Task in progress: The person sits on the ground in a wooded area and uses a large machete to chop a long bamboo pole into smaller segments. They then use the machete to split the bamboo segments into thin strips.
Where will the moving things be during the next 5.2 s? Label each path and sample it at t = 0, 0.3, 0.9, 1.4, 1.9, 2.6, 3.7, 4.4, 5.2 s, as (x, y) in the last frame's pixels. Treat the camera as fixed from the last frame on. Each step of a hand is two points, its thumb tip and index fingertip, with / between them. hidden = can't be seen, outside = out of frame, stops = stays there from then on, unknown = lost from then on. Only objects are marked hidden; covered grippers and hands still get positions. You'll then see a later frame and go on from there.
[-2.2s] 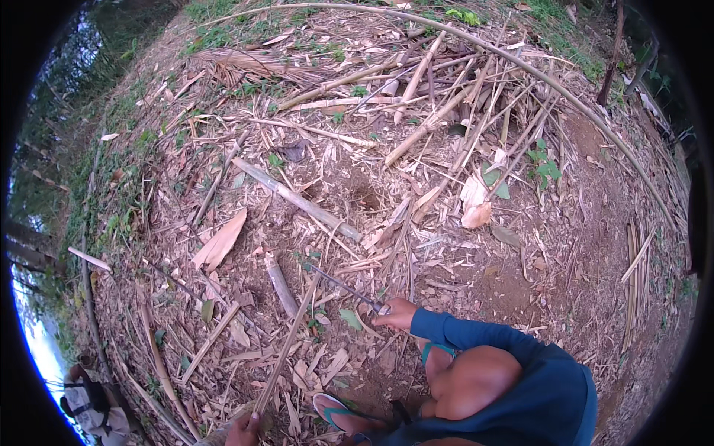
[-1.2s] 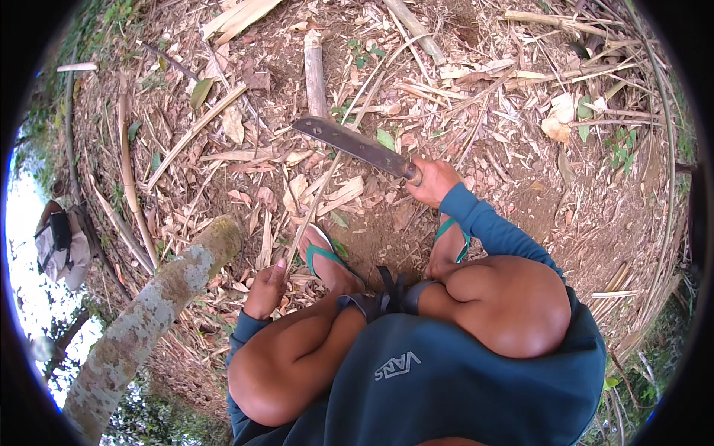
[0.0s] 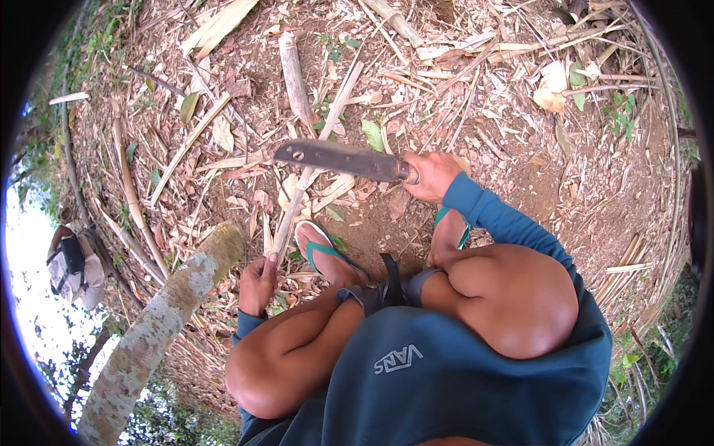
machete with wooden handle: (351, 161) (358, 128) (344, 207) (348, 185) (407, 106) (428, 118) outside hidden hidden
thin bamboo strip: (317, 158) (317, 152) (314, 161) (309, 157) (308, 159) (324, 134) outside (220, 2) hidden
left hand: (272, 255)/(274, 277) (272, 255)/(276, 278) (277, 265)/(273, 274) (268, 261)/(261, 270) (271, 256)/(269, 261) (334, 127)/(319, 121) (215, 0)/outside (240, 27)/(229, 25) unknown
right hand: (410, 180)/(412, 166) (410, 156)/(412, 142) (402, 206)/(398, 192) (407, 190)/(409, 173) (429, 151)/(438, 138) (442, 161)/(448, 154) (440, 91)/(431, 64) unknown

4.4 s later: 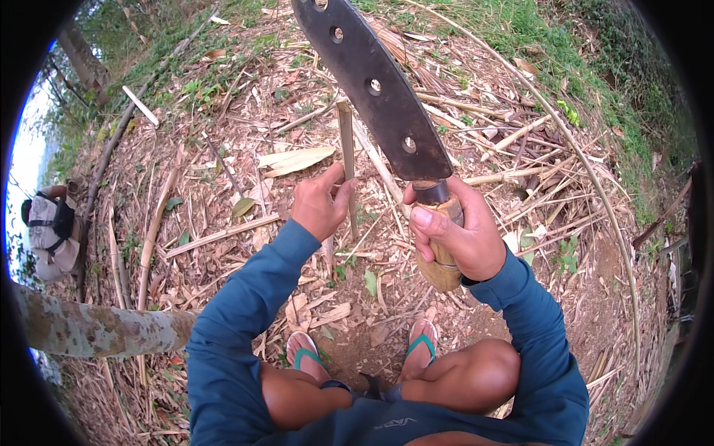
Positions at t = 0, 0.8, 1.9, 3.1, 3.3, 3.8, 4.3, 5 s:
machete with wooden handle: (393, 111) (400, 116) (450, 138) (405, 183) (378, 213) (380, 213) (363, 221) (364, 227)
thin bamboo strip: (349, 165) hidden (395, 169) (390, 174) (387, 166) (384, 171) (365, 170) (367, 161)
right hand: (413, 213)/(405, 198) (420, 201)/(416, 192) (468, 227)/(465, 226) (409, 230)/(419, 221) (382, 247)/(387, 246) (382, 255)/(385, 253) (372, 261)/(378, 264) (371, 266)/(374, 269)

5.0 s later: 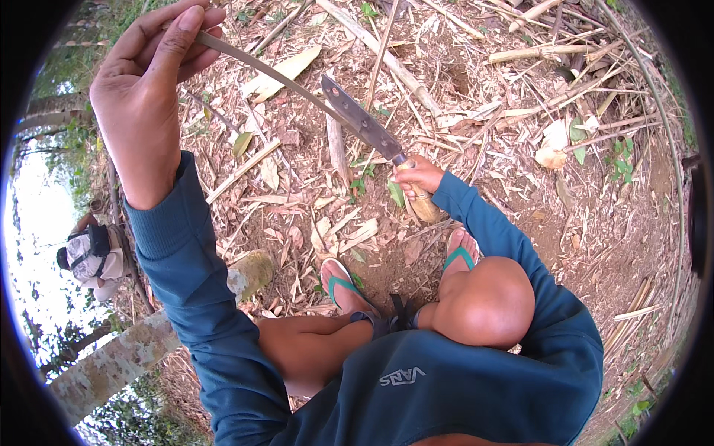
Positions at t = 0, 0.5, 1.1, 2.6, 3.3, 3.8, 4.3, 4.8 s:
machete with wooden handle: (371, 133) (389, 153) (379, 97) (423, 142) (281, 208) (285, 201) (292, 199) (319, 159)
thin bamboo strip: (290, 85) (300, 79) (293, 96) (243, 128) (263, 184) (262, 182) (277, 182) (267, 187)
left hand: outside (203, 0)/outside outside (104, 151)/(120, 121) (158, 261)/(164, 240) (166, 281)/(167, 256) (170, 276)/(172, 252) (164, 274)/(167, 248)
right hand: (388, 178)/(393, 180) (394, 179)/(401, 179) (396, 173)/(402, 169) (421, 174)/(425, 180) (353, 231)/(354, 214) (356, 231)/(360, 216) (365, 214)/(369, 204) (369, 199)/(374, 190)

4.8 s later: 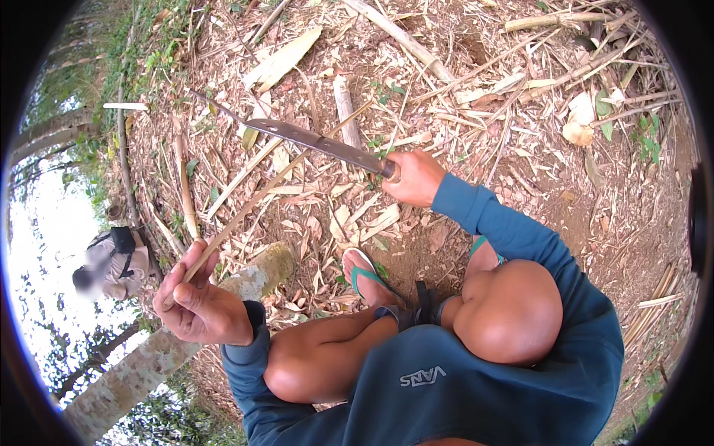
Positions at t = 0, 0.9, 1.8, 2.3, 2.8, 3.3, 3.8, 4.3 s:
machete with wooden handle: (329, 147) (340, 155) (320, 174) (319, 170) (391, 120) (395, 128) (367, 140) (351, 148)
thin bamboo strip: (268, 187) (263, 182) (256, 175) (261, 171) (259, 170) (255, 175) stops
left hand: (167, 294)/(168, 266) (150, 277)/(156, 254) (142, 265)/(149, 247) (141, 265)/(147, 248) (139, 260)/(146, 244) (142, 263)/(149, 243) (148, 271)/(154, 247) (147, 275)/(151, 247)
right hand: (387, 186)/(392, 176) (403, 173)/(407, 168) (391, 206)/(395, 195) (388, 187)/(393, 179) (414, 151)/(422, 148) (424, 165)/(430, 158) (417, 170)/(424, 164) (406, 187)/(415, 179)

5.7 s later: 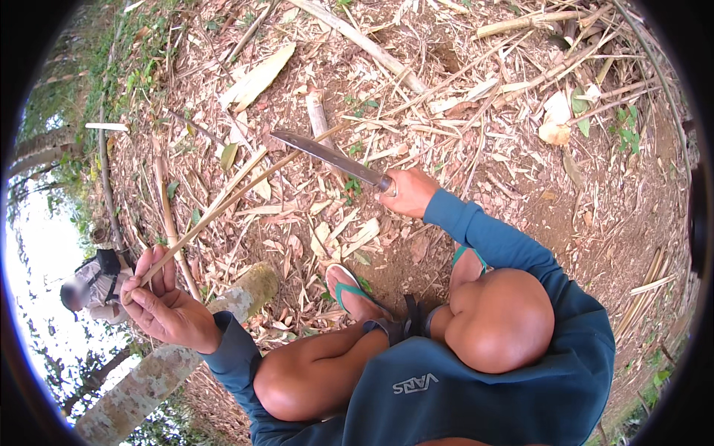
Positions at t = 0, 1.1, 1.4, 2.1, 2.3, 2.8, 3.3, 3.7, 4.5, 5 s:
machete with wooden handle: (337, 161) (382, 153) (402, 153) (440, 175) (441, 175) (363, 184) (342, 198) (347, 188) (342, 172) (332, 205)
thin bamboo strip: (243, 191) (237, 198) (222, 191) (375, 72) (372, 64) (322, 154) (326, 190) (323, 189) (313, 195) (311, 207)
left hand: (133, 295)/(138, 276) (121, 287)/(123, 265) (81, 266)/(79, 238) (372, 146)/(357, 145) (365, 142)/(355, 141) (307, 236)/(321, 238) (312, 279)/(326, 287) (313, 278)/(324, 289) (297, 285)/(305, 298) (288, 298)/(294, 311)
right hand: (389, 189)/(397, 181) (403, 186)/(415, 182) (411, 185)/(426, 193) (444, 211)/(450, 216) (447, 213)/(453, 217) (415, 222)/(426, 206) (397, 216)/(397, 197) (403, 208)/(404, 196) (399, 191)/(398, 181) (392, 207)/(391, 195)

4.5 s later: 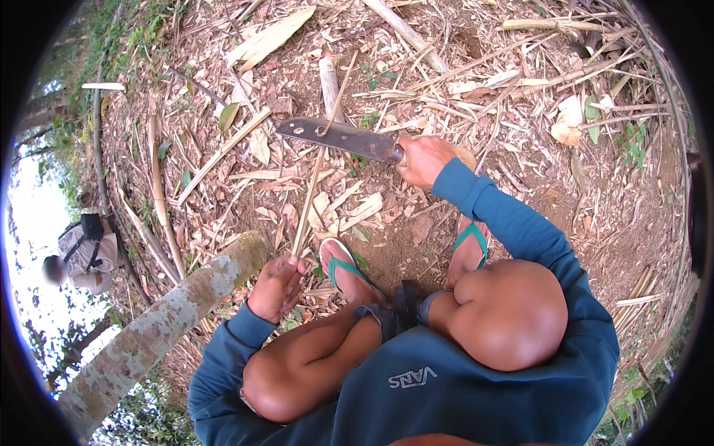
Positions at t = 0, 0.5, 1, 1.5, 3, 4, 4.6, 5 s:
machete with wooden handle: (351, 139) (336, 173) (348, 179) (384, 125) (382, 162) (391, 168) (400, 115) (397, 127)
thin bamboo strip: (320, 158) (316, 172) (313, 193) (305, 199) (369, 156) (366, 189) (361, 188) (357, 188)
left hand: (293, 256)/(301, 271) (281, 270)/(287, 285) (270, 291)/(275, 307) (262, 305)/(266, 320) (344, 247)/(345, 269) (340, 278)/(340, 298) (333, 286)/(333, 306) (331, 293)/(339, 309)
right hand: (409, 166)/(410, 156) (400, 182)/(399, 170) (412, 167)/(412, 155) (422, 155)/(424, 144) (437, 194)/(438, 182) (444, 157)/(442, 141) (450, 136)/(454, 126) (448, 148)/(447, 136)

